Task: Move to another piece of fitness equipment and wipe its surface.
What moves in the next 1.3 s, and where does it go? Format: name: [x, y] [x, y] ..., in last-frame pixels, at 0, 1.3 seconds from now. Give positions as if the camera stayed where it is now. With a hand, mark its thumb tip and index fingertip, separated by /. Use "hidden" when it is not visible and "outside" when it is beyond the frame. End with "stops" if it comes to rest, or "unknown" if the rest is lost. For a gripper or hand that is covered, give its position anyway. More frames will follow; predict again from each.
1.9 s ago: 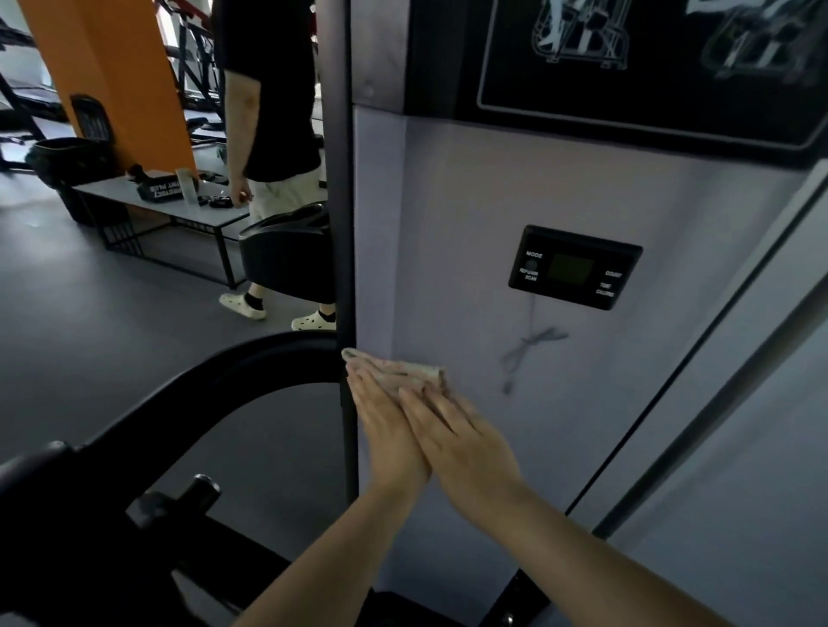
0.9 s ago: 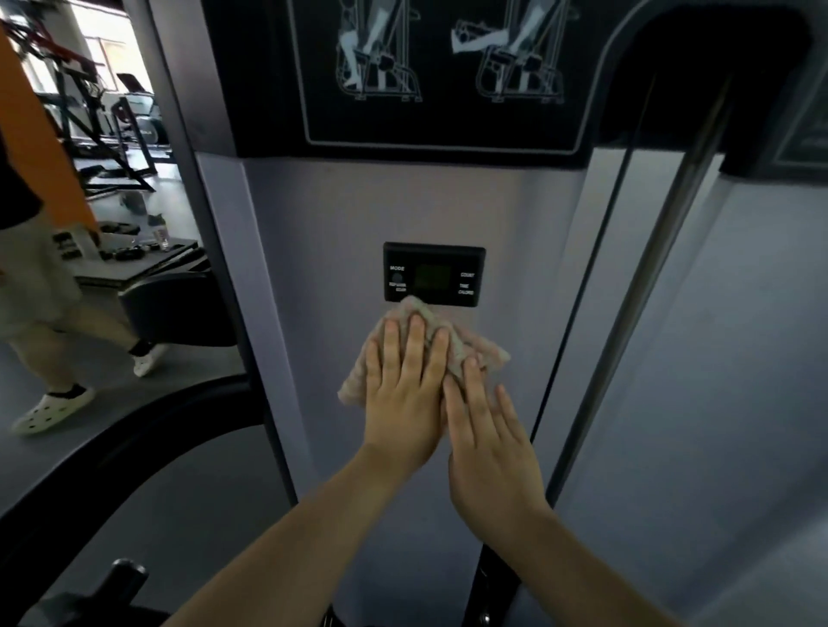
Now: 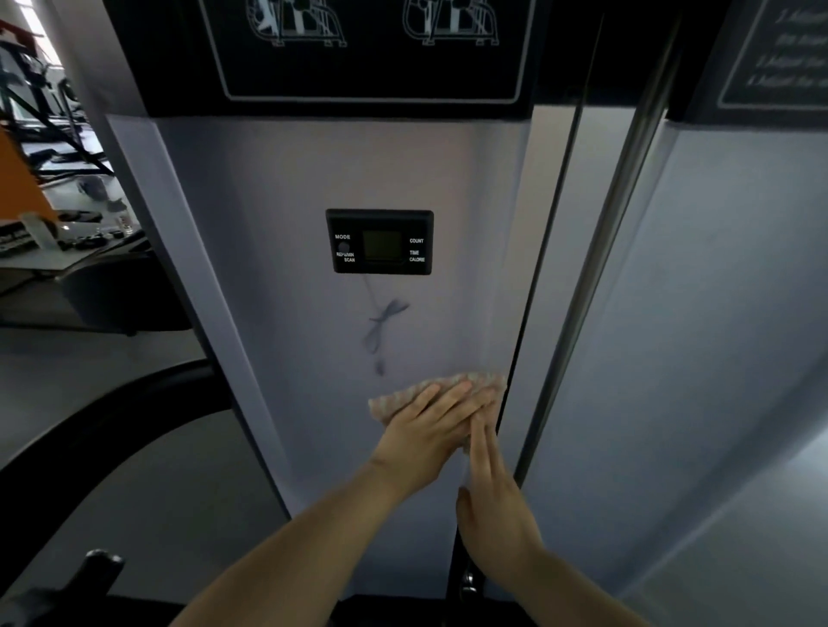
pink and grey cleaning cloth: [440, 403] [338, 399]
left hand: [443, 430]/[488, 394] [361, 416]/[346, 371]
right hand: [459, 478]/[496, 417] [370, 491]/[366, 412]

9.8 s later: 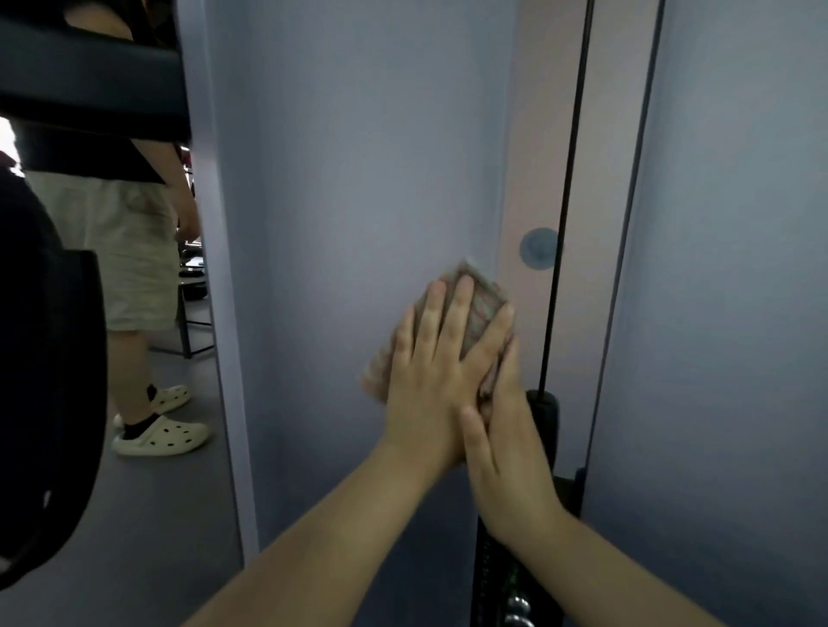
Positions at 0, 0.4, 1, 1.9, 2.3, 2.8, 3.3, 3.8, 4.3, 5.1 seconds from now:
pink and grey cleaning cloth: hidden [443, 441] [418, 513] [326, 373] [304, 402] [280, 396] [255, 386] [258, 573] [284, 471] [352, 455]

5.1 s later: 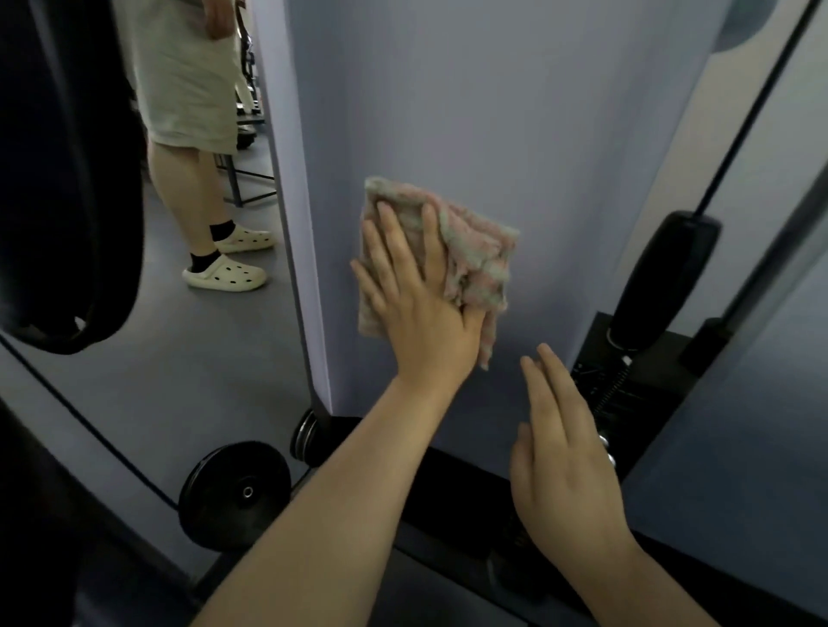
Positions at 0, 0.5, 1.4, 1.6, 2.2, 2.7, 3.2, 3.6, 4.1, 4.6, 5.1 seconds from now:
pink and grey cleaning cloth: [440, 265] [506, 291] [524, 527] [671, 542] hidden hidden hidden hidden hidden hidden hidden
left hand: [484, 255]/[414, 197] [567, 307]/[518, 217] [526, 553]/[555, 504] [663, 532]/[690, 497] unknown
right hand: [521, 434]/[527, 359] [584, 403]/[594, 331] [647, 525]/[638, 458] [726, 537]/[719, 463] unknown

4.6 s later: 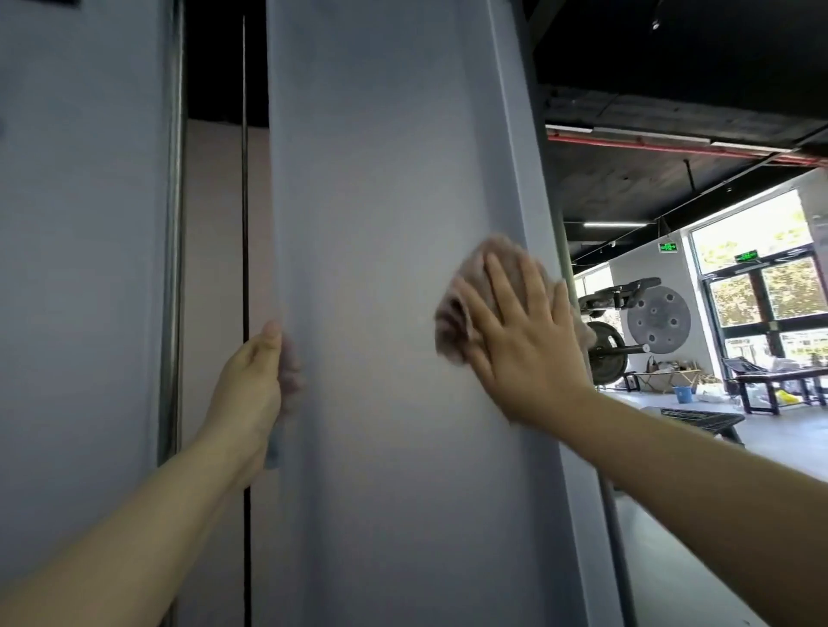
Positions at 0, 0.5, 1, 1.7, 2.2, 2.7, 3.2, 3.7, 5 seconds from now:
pink and grey cleaning cloth: [502, 308] [515, 327] [507, 246] [569, 506] [537, 415] [470, 395] [402, 450] outside [468, 578]
left hand: [272, 319]/[296, 345] [268, 318]/[297, 342] [261, 321]/[287, 346] [264, 315]/[295, 338] [281, 474]/[327, 513] [286, 488]/[312, 528] [285, 538]/[325, 546] [252, 584]/[299, 605] outside
right hand: [466, 333]/[462, 279] [472, 351]/[477, 295] [481, 245]/[517, 186] [531, 525]/[577, 450] [492, 441]/[510, 375] [417, 422]/[427, 354] [347, 517]/[328, 441] outside [419, 615]/[425, 542]

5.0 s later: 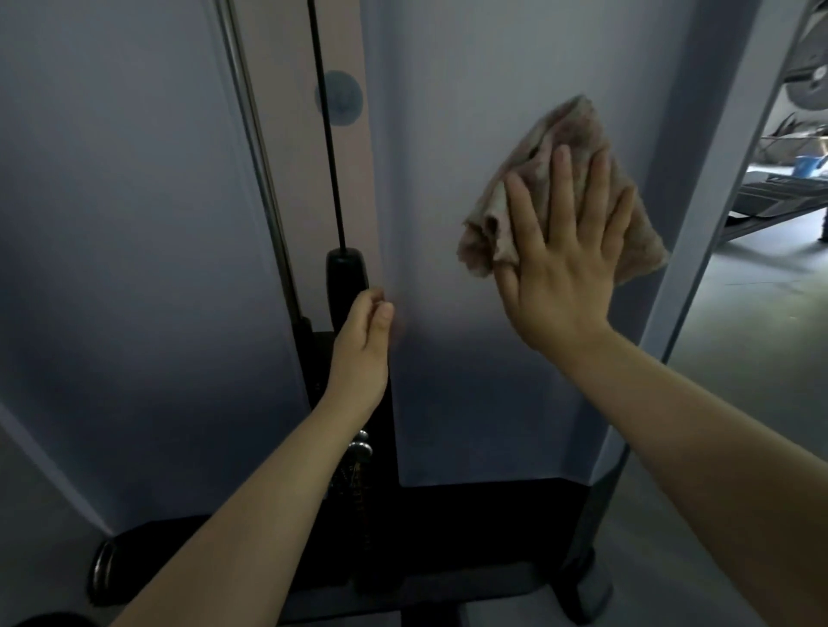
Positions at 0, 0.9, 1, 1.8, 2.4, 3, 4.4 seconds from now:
pink and grey cleaning cloth: [559, 200] [563, 379] [616, 312] [647, 270] [641, 311] [609, 380] [565, 436]
left hand: [385, 300]/[395, 292] [377, 305]/[377, 290] [376, 306]/[381, 293] [379, 309]/[386, 297] [376, 308]/[384, 297] [377, 306]/[391, 297] [383, 299]/[405, 310]
right hand: [500, 230]/[519, 164] [531, 402]/[506, 363] [564, 335]/[565, 281] [590, 297]/[637, 240] [595, 320]/[675, 278] [574, 359]/[659, 349] [529, 454]/[529, 411]

